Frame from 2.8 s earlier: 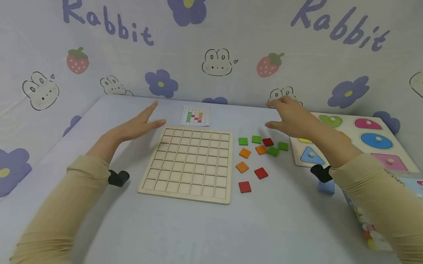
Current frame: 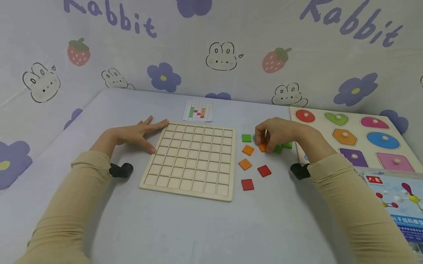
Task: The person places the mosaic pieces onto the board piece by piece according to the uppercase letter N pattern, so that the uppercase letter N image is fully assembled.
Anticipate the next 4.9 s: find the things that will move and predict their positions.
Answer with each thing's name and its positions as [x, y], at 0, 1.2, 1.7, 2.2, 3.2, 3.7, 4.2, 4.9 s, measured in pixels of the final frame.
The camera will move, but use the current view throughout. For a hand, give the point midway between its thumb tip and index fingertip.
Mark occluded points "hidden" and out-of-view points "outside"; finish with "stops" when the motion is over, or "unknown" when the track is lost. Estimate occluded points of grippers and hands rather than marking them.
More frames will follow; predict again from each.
orange square mosaic tile: [262, 147] [244, 135] [224, 129] [211, 131] [206, 143] stops
right hand: [262, 147] [242, 134] [224, 127] [213, 129] [210, 140] [210, 141] [211, 143] [217, 137]

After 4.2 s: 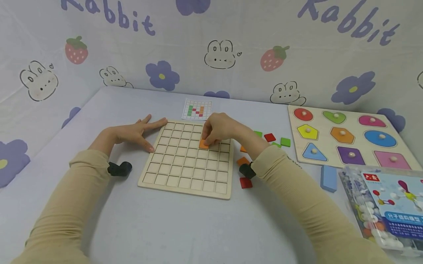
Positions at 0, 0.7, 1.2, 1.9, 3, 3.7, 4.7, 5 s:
orange square mosaic tile: [243, 149] [243, 149] [243, 149] [243, 149] [245, 148] [247, 146] [228, 144] [219, 144]
right hand: [209, 141] [215, 135] [235, 130] [246, 142] [247, 148] [248, 145] [228, 143] [220, 142]

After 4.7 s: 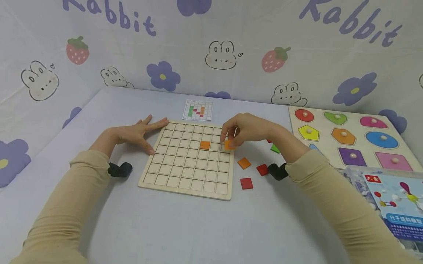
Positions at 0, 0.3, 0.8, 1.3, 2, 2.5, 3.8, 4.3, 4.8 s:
orange square mosaic tile: [229, 144] [219, 145] [207, 143] [203, 150] [203, 153] stops
right hand: [228, 144] [221, 143] [210, 140] [207, 145] [208, 149] [208, 150] [242, 153] [242, 158] [243, 161]

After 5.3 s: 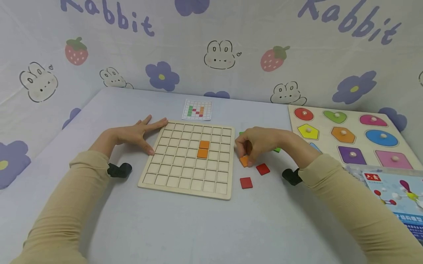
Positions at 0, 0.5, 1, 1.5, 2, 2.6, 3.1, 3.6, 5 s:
orange square mosaic tile: [245, 161] [244, 156] [226, 152] [208, 150] [201, 154] [201, 161] stops
right hand: [246, 159] [243, 152] [226, 149] [212, 147] [204, 150] [205, 155] [204, 157] [205, 156] [245, 171]

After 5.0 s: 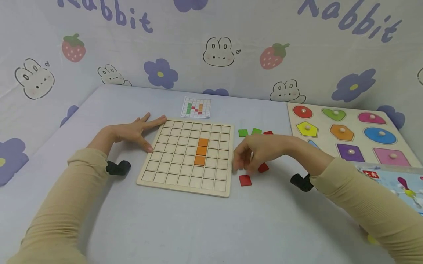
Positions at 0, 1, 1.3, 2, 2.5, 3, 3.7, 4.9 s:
red square mosaic tile: [245, 180] [245, 180] [245, 179] [239, 177] [225, 174] [204, 166] [198, 169] [198, 171]
right hand: [243, 169] [244, 176] [245, 176] [240, 171] [226, 169] [210, 161] [203, 164] [208, 157]

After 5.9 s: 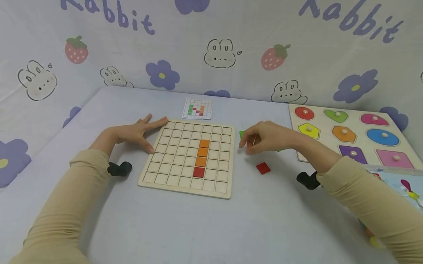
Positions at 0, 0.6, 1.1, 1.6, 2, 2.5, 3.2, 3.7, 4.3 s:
red square mosaic tile: [263, 168] [263, 168] [263, 168] [262, 168] [262, 166] [249, 164] [210, 156] [188, 147] [189, 155]
right hand: [246, 149] [259, 160] [261, 165] [261, 165] [261, 163] [247, 160] [212, 153] [194, 142] [195, 150]

